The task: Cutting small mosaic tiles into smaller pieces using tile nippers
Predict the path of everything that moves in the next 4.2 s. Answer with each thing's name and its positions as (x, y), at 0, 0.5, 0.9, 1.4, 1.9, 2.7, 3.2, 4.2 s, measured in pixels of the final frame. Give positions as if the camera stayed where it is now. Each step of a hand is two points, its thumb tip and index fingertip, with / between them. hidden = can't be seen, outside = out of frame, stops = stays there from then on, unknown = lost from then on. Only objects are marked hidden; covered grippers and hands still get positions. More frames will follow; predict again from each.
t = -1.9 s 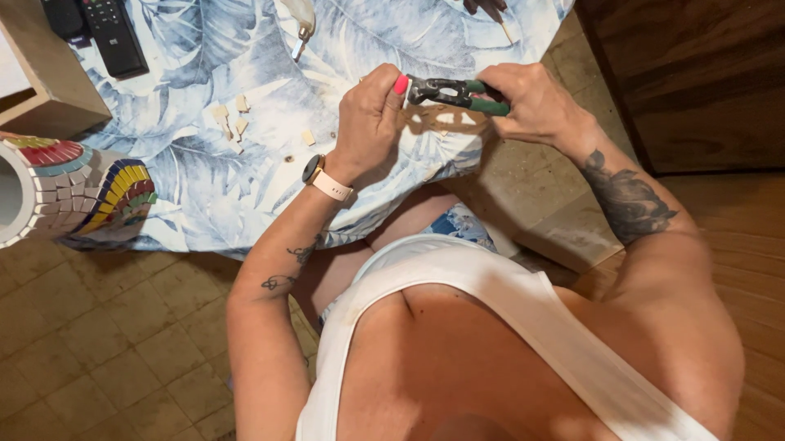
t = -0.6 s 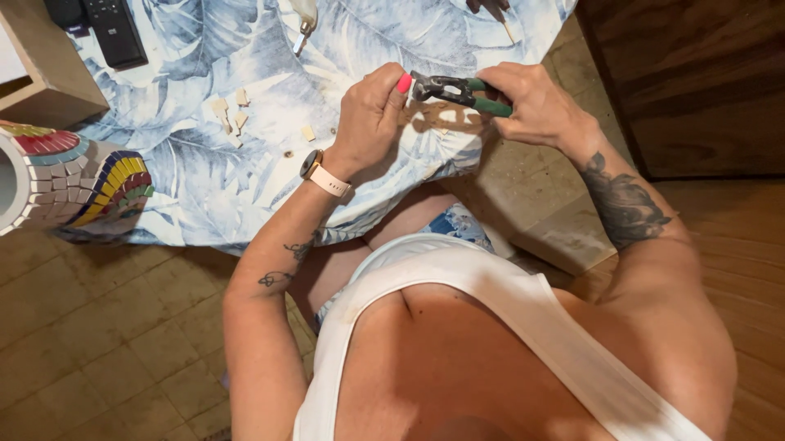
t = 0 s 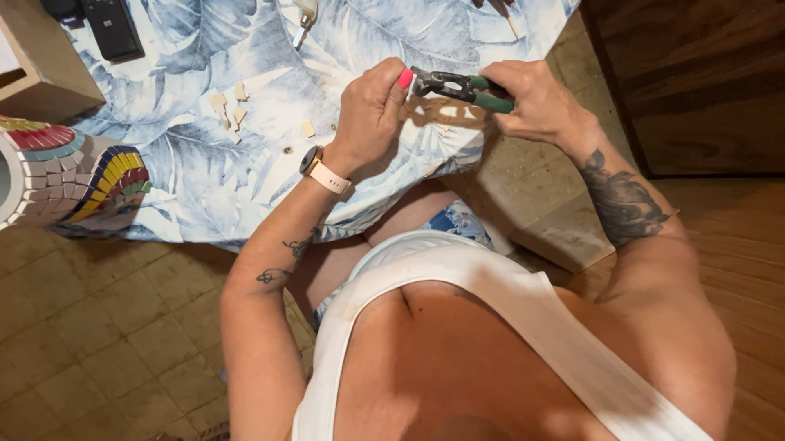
green-handled tile nippers: (459, 87) (459, 88) (460, 87) (455, 85) (506, 30) (480, 32) (447, 74) (464, 87)
small white mosaic tile: (411, 86) (412, 88) (413, 87) (407, 89) (334, 109) (232, 137) stops
small white mosaic tile: (308, 129) (308, 129) (308, 129) (308, 129) (308, 129) (367, 103) (410, 85) (414, 82)
left hand: (405, 76)/(402, 97) (405, 78)/(402, 100) (406, 78)/(402, 100) (399, 82)/(400, 106) (226, 116)/(207, 124) (311, 95)/(317, 130) (403, 72)/(396, 116) (410, 67)/(402, 95)
right hand: (495, 100)/(488, 94) (500, 104)/(488, 96) (496, 100)/(487, 94) (492, 102)/(471, 78) (470, 68)/(462, 53) (444, 81)/(449, 69) (413, 92)/(430, 65) (504, 100)/(495, 95)

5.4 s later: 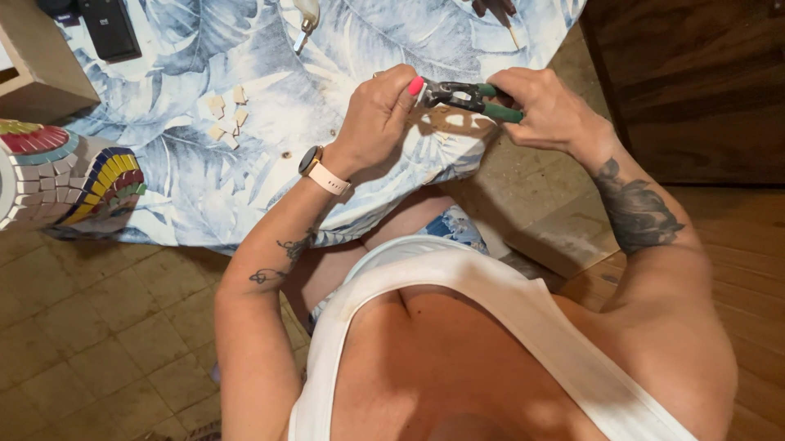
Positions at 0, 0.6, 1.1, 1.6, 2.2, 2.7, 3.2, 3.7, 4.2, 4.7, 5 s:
green-handled tile nippers: (469, 97) (470, 98) (472, 99) (470, 99) (469, 103) (470, 101) (472, 87) (437, 85) (464, 67) (466, 79) (467, 90)
small white mosaic tile: (422, 93) (424, 94) (427, 95) (425, 96) (424, 95) (425, 94) (422, 87) (407, 93) (414, 99) (418, 115) (403, 104)
left hand: (415, 83)/(406, 109) (421, 84)/(413, 108) (424, 86)/(416, 110) (421, 88)/(411, 110) (420, 86)/(411, 107) (421, 83)/(409, 108) (416, 80)/(409, 107) (398, 84)/(400, 120) (402, 89)/(406, 132) (414, 110)/(417, 137) (399, 81)/(396, 113)
right hand: (509, 110)/(504, 105) (510, 110)/(496, 101) (506, 112)/(493, 98) (510, 114)/(498, 108) (503, 116)/(490, 103) (508, 117)/(498, 109) (493, 104)/(487, 95) (402, 106)/(422, 86) (418, 108)/(429, 81) (452, 112)/(438, 92) (493, 116)/(476, 86)

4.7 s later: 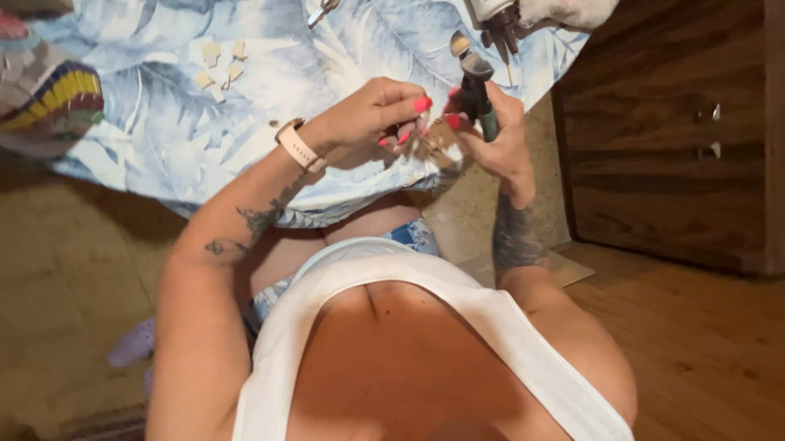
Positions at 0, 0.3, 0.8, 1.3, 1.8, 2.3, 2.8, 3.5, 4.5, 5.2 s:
green-handled tile nippers: (477, 93) (472, 106) (459, 113) (459, 112) (462, 112) (463, 114) (464, 117) stops
small white mosaic tile: (426, 115) (414, 100) (420, 90) (419, 91) (422, 93) (423, 96) (425, 99) (428, 102) stops
left hand: (426, 108)/(422, 134) (421, 76)/(407, 108) (415, 83)/(405, 97) (415, 83)/(401, 97) (417, 87)/(407, 99) (420, 88)/(405, 102) (423, 92)/(410, 104) (423, 96)/(411, 105) stops
right hand: (457, 120)/(449, 98) (489, 136)/(481, 104) (478, 132)/(471, 114) (490, 135)/(480, 126) (484, 131)/(475, 117) (488, 137)/(479, 125) (490, 141)/(478, 127) (480, 137)/(475, 121) (480, 138)/(476, 120) (489, 142)/(477, 131)

